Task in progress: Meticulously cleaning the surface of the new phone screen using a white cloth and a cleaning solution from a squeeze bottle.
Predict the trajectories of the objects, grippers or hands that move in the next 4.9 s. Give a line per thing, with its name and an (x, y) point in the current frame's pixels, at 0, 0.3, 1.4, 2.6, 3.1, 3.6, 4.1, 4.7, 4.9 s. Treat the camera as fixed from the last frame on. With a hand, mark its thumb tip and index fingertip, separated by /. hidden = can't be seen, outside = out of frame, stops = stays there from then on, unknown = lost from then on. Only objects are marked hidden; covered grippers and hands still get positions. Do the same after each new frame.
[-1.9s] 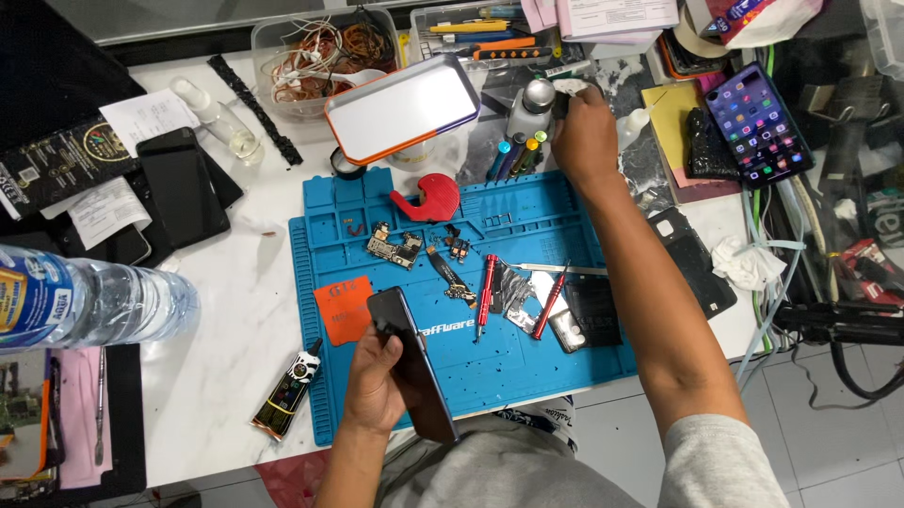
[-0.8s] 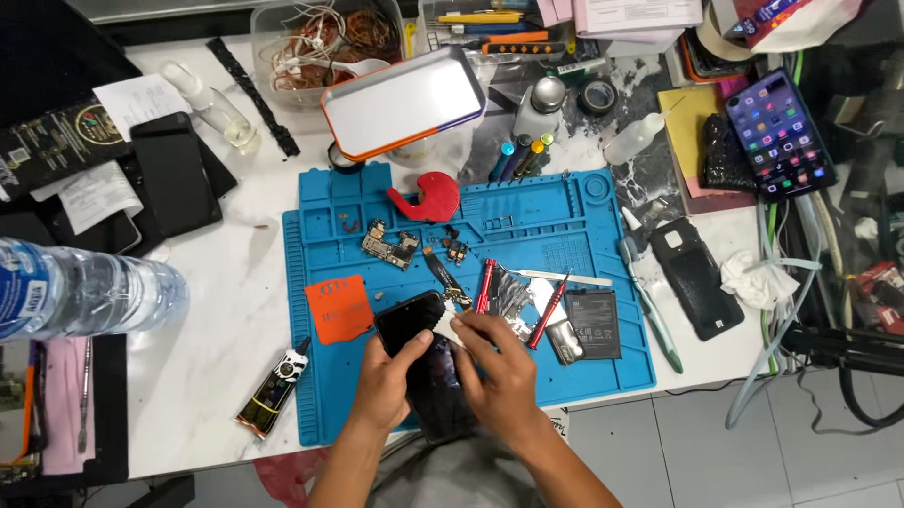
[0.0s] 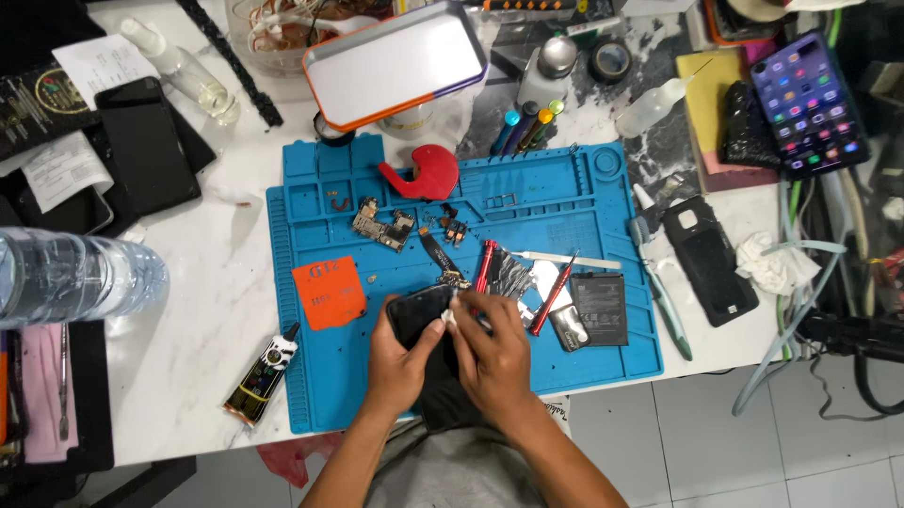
black smartphone with dark screen: (438, 358) (427, 358) (430, 366) (426, 367) (427, 366) (422, 368) (418, 368) (419, 382) (408, 388)
small white cleaning cloth: (451, 313) (460, 338) (509, 345) (503, 338) (468, 360) (449, 337) (440, 326) (438, 338) (432, 353)
left hand: (440, 321)/(429, 302) (428, 314)/(417, 306) (442, 333)/(427, 311) (435, 333)/(427, 308) (435, 333)/(418, 311) (431, 334)/(408, 317) (430, 340)/(402, 308) (428, 353)/(403, 322) (415, 358)/(390, 330)
right hand: (451, 319)/(451, 299) (459, 358)/(455, 344) (525, 342)/(528, 342) (519, 326)/(519, 327) (475, 372)/(467, 357) (457, 353)/(450, 338) (441, 357)/(439, 325) (444, 359)/(440, 331) (440, 375)/(431, 355)

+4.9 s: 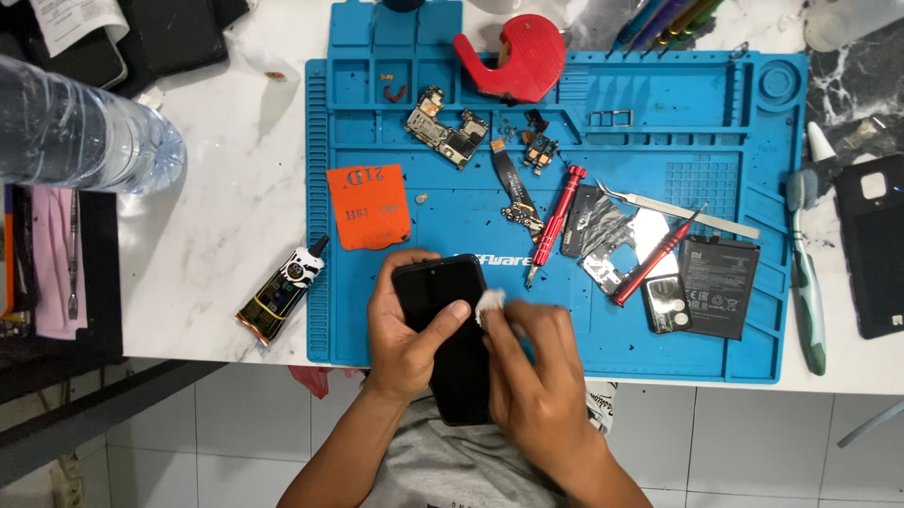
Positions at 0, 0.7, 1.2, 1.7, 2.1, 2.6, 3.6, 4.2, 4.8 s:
black smartphone with dark screen: (449, 340) (455, 342) (458, 349) (454, 353) (455, 358) (458, 375) (450, 367) (460, 392) (457, 380)
small white cleaning cloth: (489, 303) (477, 285) (539, 383) (502, 360) (488, 314) (497, 344) (491, 362) (509, 260) (516, 398)
left hand: (464, 305)/(436, 264) (470, 308)/(441, 266) (467, 315)/(444, 272) (472, 325)/(442, 274) (472, 329)/(442, 278) (472, 330)/(457, 288) (456, 316)/(427, 281) (479, 347)/(456, 299) (466, 332)/(451, 283)
right hand: (494, 333)/(488, 306) (485, 303)/(484, 271) (542, 393)/(536, 372) (491, 358)/(501, 340) (483, 296)/(491, 302) (491, 328)/(502, 340) (482, 349)/(490, 363) (503, 245)/(510, 258) (498, 392)/(503, 383)

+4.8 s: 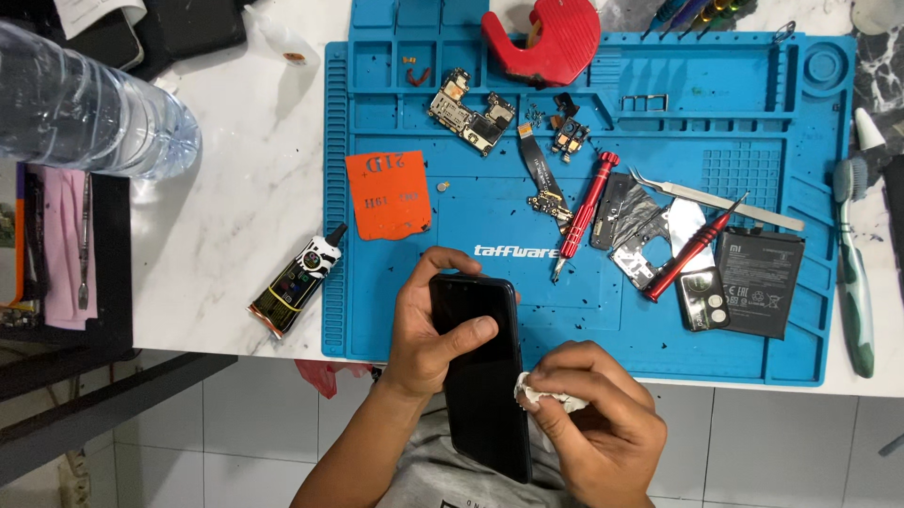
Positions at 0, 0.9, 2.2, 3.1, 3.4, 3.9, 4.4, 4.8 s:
black smartphone with dark screen: (482, 375) (480, 367) (486, 354) (489, 360) (495, 368) (497, 362) (467, 365) (458, 373)
small white cleaning cloth: (545, 395) (533, 381) (546, 361) (547, 378) (541, 293) hidden hidden hidden
translucent squeeze bottle with needle tip: (879, 13) (879, 13) (879, 13) (879, 13) (879, 13) (879, 13) outside (619, 345)
left hand: (492, 324)/(475, 273) (499, 317)/(483, 272) (503, 315)/(488, 294) (506, 314)/(492, 290) (514, 319)/(493, 284) (504, 313)/(489, 280) (442, 306)/(435, 269) (433, 309)/(429, 273)
right hand: (526, 388)/(531, 379) (519, 375)/(526, 371) (533, 354)/(544, 362) (532, 366)/(541, 380) (523, 278)/(532, 285) outside (876, 48)/outside (603, 387)/(631, 330)

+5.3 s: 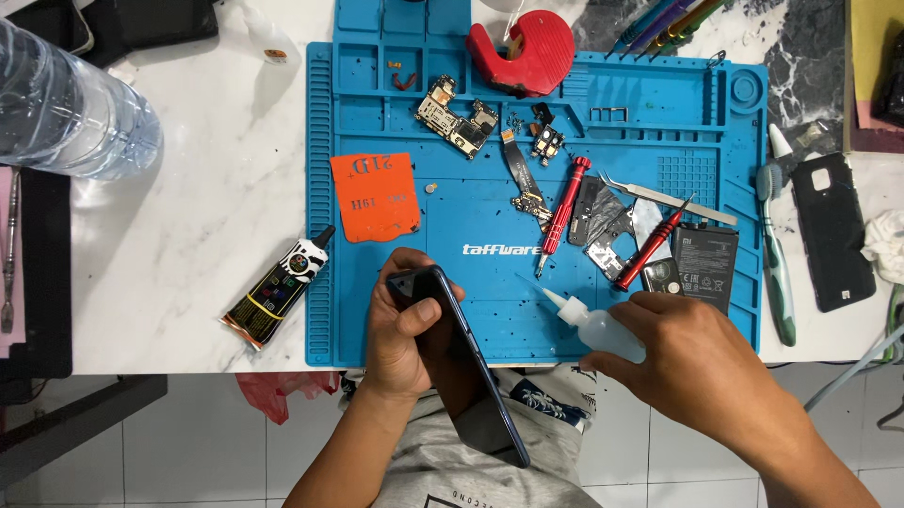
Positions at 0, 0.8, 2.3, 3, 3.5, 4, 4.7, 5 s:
black smartphone with dark screen: (459, 365) (460, 365) (463, 360) (470, 357) (485, 344) (482, 352) stops
small white cleaning cloth: hidden hidden (535, 272) (593, 296) (525, 326) (521, 315) (542, 386) (555, 357)
translucent squeeze bottle with needle tip: (603, 330) (728, 254) (810, 27) stops
left hand: (437, 307)/(425, 271) (438, 307)/(428, 272) (440, 302)/(426, 266) (456, 308)/(438, 275) (496, 297)/(475, 272) (489, 302)/(465, 286) (493, 304)/(473, 289) (497, 300)/(474, 285)
right hand: (586, 368)/(619, 340) (698, 303)/(712, 253) (544, 267)/(528, 272) (589, 282)/(587, 268) (526, 324)/(529, 320) (521, 313)/(519, 308) (536, 383)/(532, 374) (554, 355)/(554, 341)

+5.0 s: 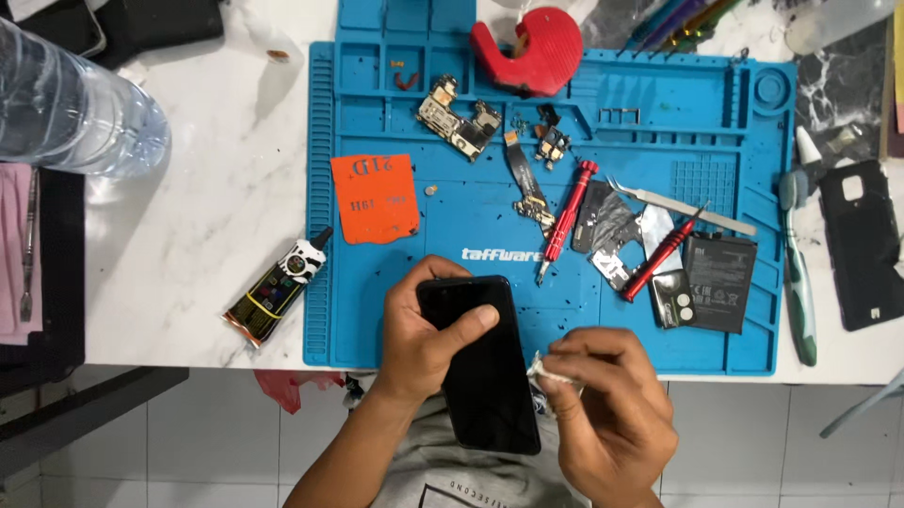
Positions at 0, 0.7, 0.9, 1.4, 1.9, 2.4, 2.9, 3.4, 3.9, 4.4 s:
small white cleaning cloth: (548, 374) (529, 368) (526, 298) (519, 284) (556, 370) (516, 346) (533, 370) (537, 365) (550, 424) (543, 402)
left hand: (492, 311)/(471, 293) (494, 314)/(471, 298) (499, 315)/(478, 291) (498, 320)/(478, 301) (488, 318)/(471, 297) (497, 323)/(478, 300) (494, 315)/(472, 300) (487, 311)/(463, 293) (474, 305)/(452, 291) (477, 305)/(453, 289)
right hand: (547, 372)/(548, 357) (529, 363)/(528, 361) (515, 285)/(517, 292) (513, 275)/(513, 281) (548, 369)/(552, 372) (518, 342)/(525, 346) (525, 364)/(526, 372) (524, 354)/(529, 368) (535, 411)/(537, 422) (527, 394)/(534, 404)

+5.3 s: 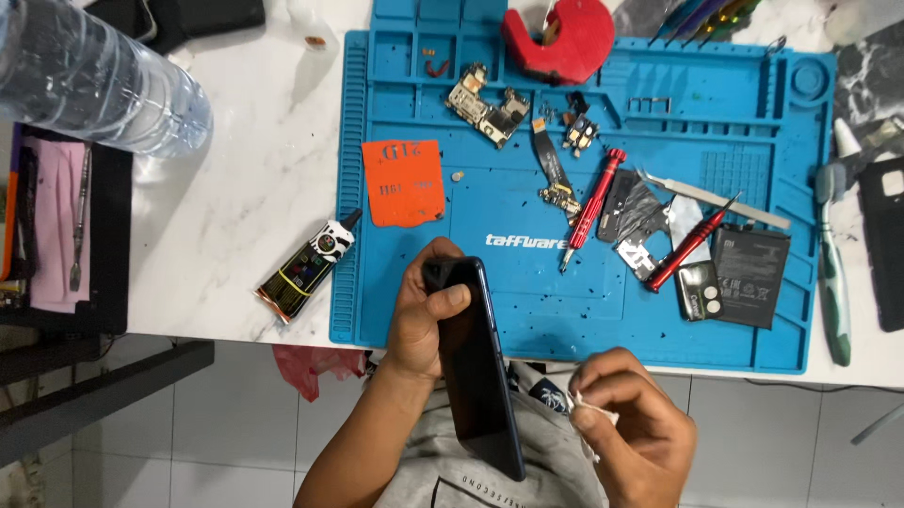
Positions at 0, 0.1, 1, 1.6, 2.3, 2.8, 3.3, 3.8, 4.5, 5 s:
black smartphone with dark screen: (475, 367) (474, 368) (479, 366) (489, 363) (495, 358) (500, 364) (496, 363) (501, 361) (498, 362) (511, 322)
small white cleaning cloth: (592, 416) (590, 416) (521, 328) (544, 366) (555, 365) (558, 368) (555, 371) (559, 370) (560, 362) (589, 365)
left hand: (466, 293)/(456, 279) (464, 295)/(454, 281) (475, 298)/(462, 283) (494, 307)/(478, 294) (506, 308)/(486, 293) (516, 322)/(501, 303) (510, 315)/(493, 298) (515, 313)/(497, 299) (506, 308)/(487, 295) (495, 319)/(486, 243)
right hand: (576, 406)/(579, 406) (574, 406)/(577, 406) (502, 324)/(510, 330) (537, 332)/(518, 323) (538, 331)/(541, 337) (545, 326)/(557, 347) (539, 333)/(543, 343) (542, 334)/(543, 342) (561, 337)/(538, 343) (577, 374)/(578, 357)

